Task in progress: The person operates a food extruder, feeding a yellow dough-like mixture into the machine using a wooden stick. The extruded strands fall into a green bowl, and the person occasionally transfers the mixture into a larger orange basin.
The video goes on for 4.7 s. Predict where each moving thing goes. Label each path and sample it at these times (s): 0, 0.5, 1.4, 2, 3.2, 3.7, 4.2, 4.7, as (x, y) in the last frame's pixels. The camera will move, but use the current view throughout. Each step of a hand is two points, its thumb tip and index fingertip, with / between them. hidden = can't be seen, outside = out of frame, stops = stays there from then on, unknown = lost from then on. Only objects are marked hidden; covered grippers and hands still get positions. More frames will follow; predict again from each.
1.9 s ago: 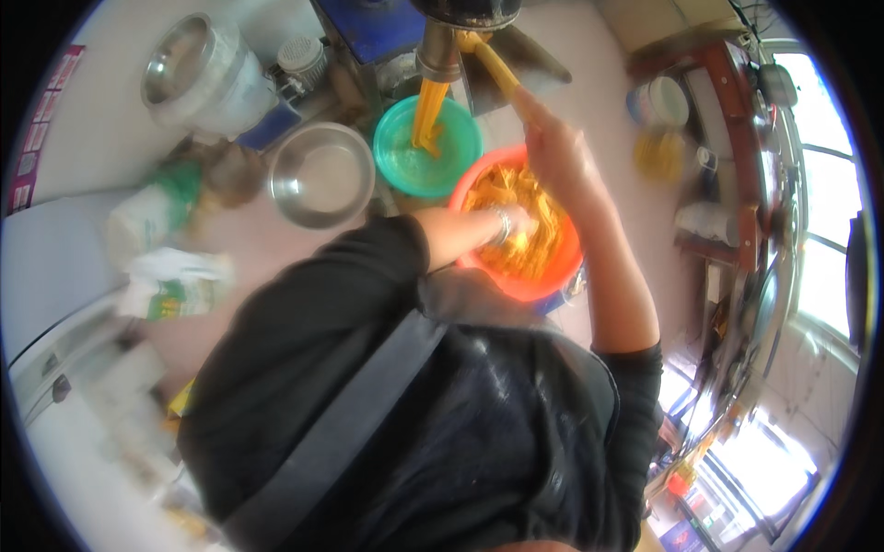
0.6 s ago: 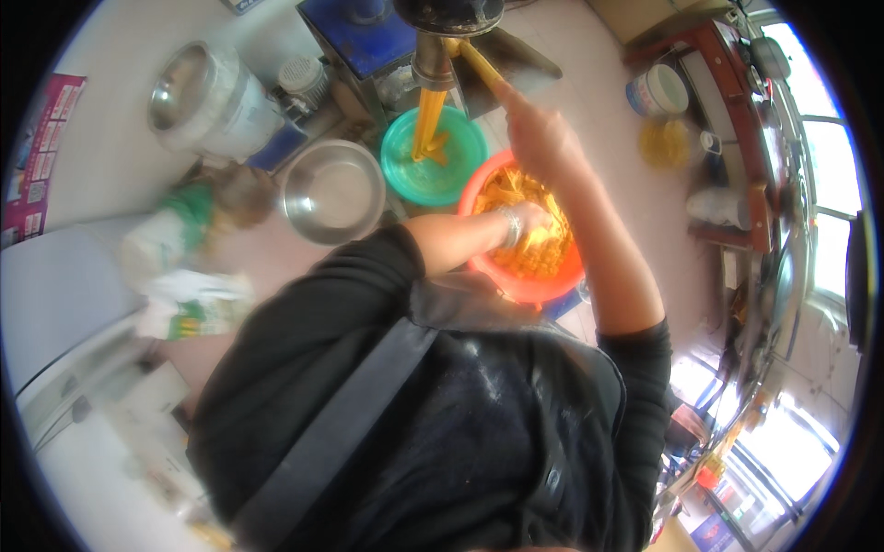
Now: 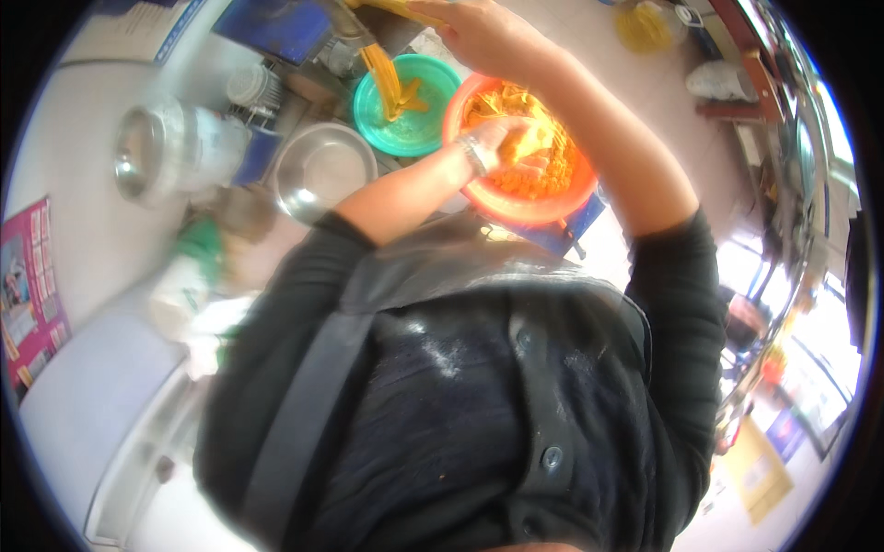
wooden stick: (401, 8) (523, 10) outside (529, 114) outside (418, 3) outside outside
handful of yellow dough: (530, 138) outside outside (353, 4) (353, 4) (357, 7) stops
left hand: (532, 121)/(544, 127) outside (413, 36)/outside (474, 202)/(482, 188) (433, 73)/(406, 30) (426, 52)/(404, 18) (418, 53)/(403, 19) (407, 83)/(376, 36)
right hand: (448, 30)/(413, 3) (542, 28)/outside (493, 28)/outside (544, 141)/(545, 134) (453, 40)/(451, 45) (479, 43)/(446, 9) (459, 17)/outside (450, 7)/outside

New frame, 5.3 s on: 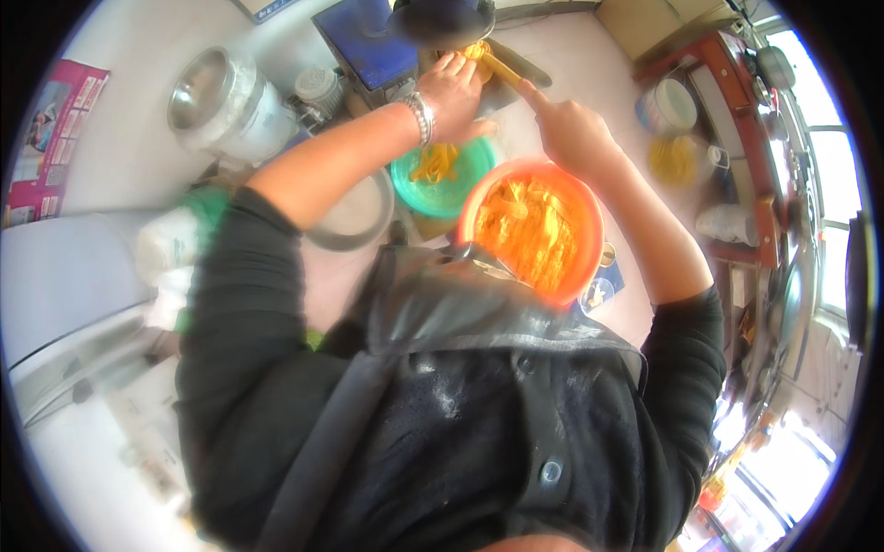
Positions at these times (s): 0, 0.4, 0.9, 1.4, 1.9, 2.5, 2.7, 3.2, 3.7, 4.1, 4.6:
right hand: (543, 119)/(520, 82) (553, 105)/(536, 76) (544, 104)/(523, 74) (537, 123)/(518, 83) (545, 117)/(528, 85) (534, 120)/(511, 76) (535, 126)/(516, 78) (543, 132)/(517, 86) (533, 118)/(514, 75) (536, 122)/(517, 82) (496, 133)/(505, 97)

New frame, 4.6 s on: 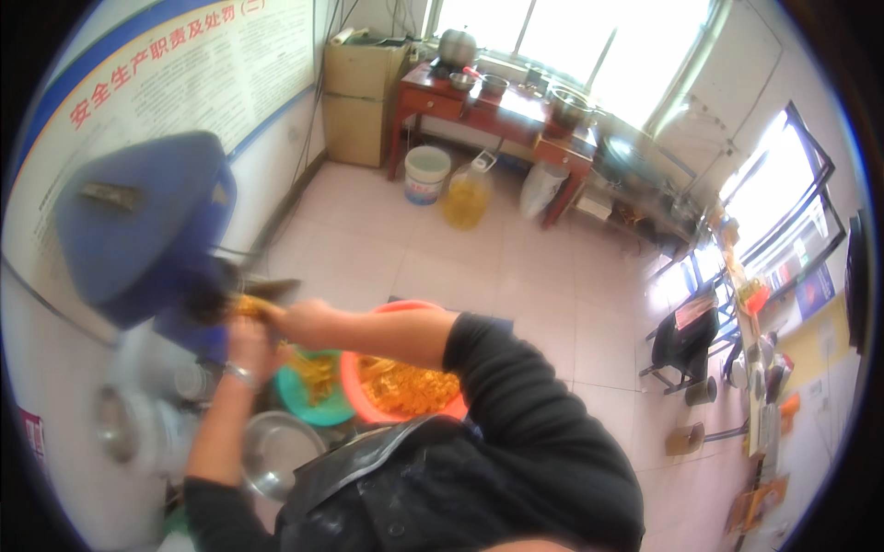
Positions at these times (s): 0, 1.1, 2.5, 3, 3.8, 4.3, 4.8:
wooden stick: (268, 310) (262, 283) (260, 287) (357, 323) (457, 353) stops
handful of yellow dough: (247, 306) (243, 286) stops
left hand: (286, 351)/(260, 318) (283, 326)/(253, 319) (288, 330)/(258, 313) (287, 330)/(268, 294) (375, 359)/(370, 356) (432, 389)/(447, 365) (439, 375)/(448, 368)
right hand: (296, 340)/(282, 313) (292, 289)/(270, 278) (295, 296)/(277, 283) (344, 292)/(329, 269) (462, 376)/(464, 376) stops

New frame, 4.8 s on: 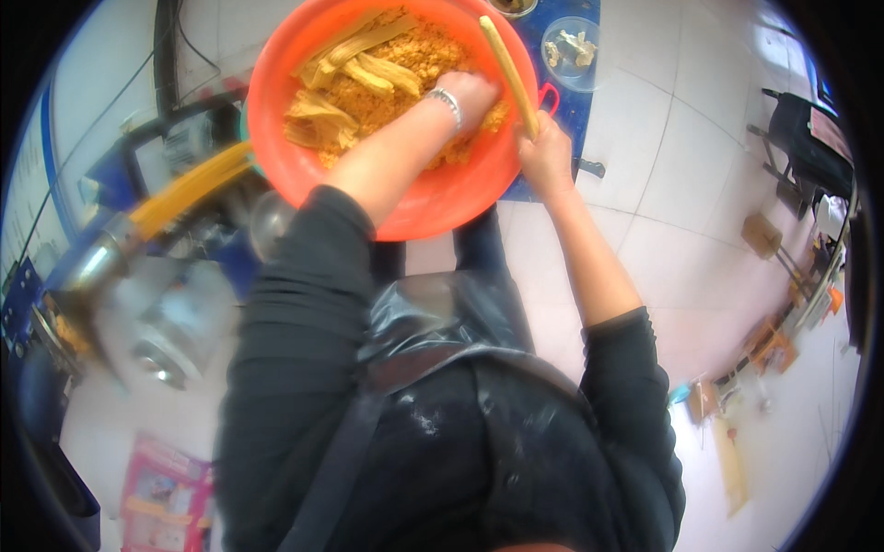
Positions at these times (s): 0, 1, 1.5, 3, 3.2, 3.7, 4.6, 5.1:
wooden stick: (510, 79) (84, 316) (80, 323) (68, 309) (79, 289) (88, 315) (89, 317) (84, 309)
handful of yellow dough: (69, 333) (69, 333) (87, 342) (82, 346) (82, 334) (85, 353) (84, 364) (84, 362)
left hand: (475, 109)/(491, 92) (459, 138)/(425, 82) (411, 116)/(394, 95) (395, 106)/(383, 87) (381, 91)/(396, 77) (381, 91)/(402, 77) (363, 90)/(398, 72) (353, 113)/(377, 91)
right hand: (516, 125)/(527, 127) (128, 345)/(80, 327) (93, 324)/(73, 308) (90, 319)/(66, 292) (105, 303)/(100, 272) (126, 329)/(114, 309) (119, 326)/(109, 312) (112, 320)/(109, 301)

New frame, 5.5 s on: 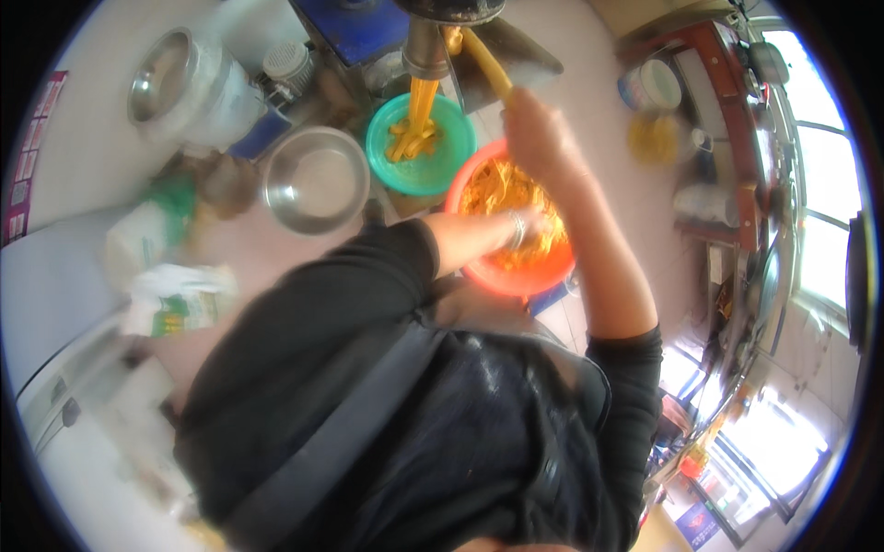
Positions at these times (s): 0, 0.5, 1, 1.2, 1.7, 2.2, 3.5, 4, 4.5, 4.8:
wooden stick: (488, 66) (483, 60) (497, 71) (484, 69) (478, 64) (586, 81) (528, 54) (506, 54) (529, 47) (516, 65)
handful of yellow dough: (452, 39) (450, 35) (452, 39) (450, 38) (453, 39) (469, 45) hidden hidden hidden hidden
handful of yellow dough: hidden hidden (549, 219) (547, 221) (553, 216) (564, 207) (488, 48) (466, 33) (488, 49) (481, 46)
left hand: (553, 227)/(552, 216) (557, 210)/(558, 216) (551, 218)/(552, 209) (554, 223)/(554, 212) (565, 228)/(565, 223) (571, 177)/(585, 184) (499, 97)/(494, 44) (482, 82)/(492, 55) (490, 97)/(499, 46) (484, 106)/(485, 49)
right hand: (505, 115)/(518, 111) (513, 124)/(506, 73) (528, 124)/(521, 79) (512, 124)/(507, 79) (504, 120)/(500, 76) (607, 135)/(607, 88) (561, 110)/(550, 65) (538, 95)/(524, 62) (570, 94)/(546, 52) (560, 120)/(539, 73)

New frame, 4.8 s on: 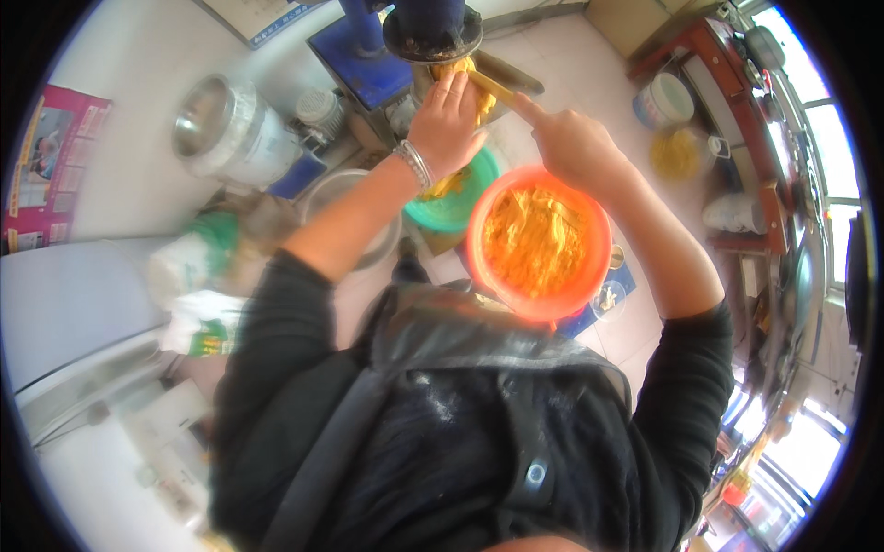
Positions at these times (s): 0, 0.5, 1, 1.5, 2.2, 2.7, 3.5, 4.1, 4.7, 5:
wooden stick: (497, 91) (489, 83) (494, 80) (503, 77) (489, 80) (505, 97) (492, 80) (501, 88) (519, 88) (498, 81)
left hand: (481, 134)/(472, 82) (482, 125)/(484, 87) (479, 124)/(482, 88) (481, 128)/(482, 84) (477, 132)/(478, 92) (473, 140)/(473, 96) (499, 133)/(489, 103) stops
right hand: (544, 135)/(520, 95) (531, 129)/(509, 88) (532, 117)/(516, 92) (550, 108)/(519, 71) (536, 121)/(509, 82) (555, 131)/(526, 95) (527, 128)/(499, 79) (544, 126)/(515, 89) (555, 130)/(537, 97) (532, 112)/(513, 86)

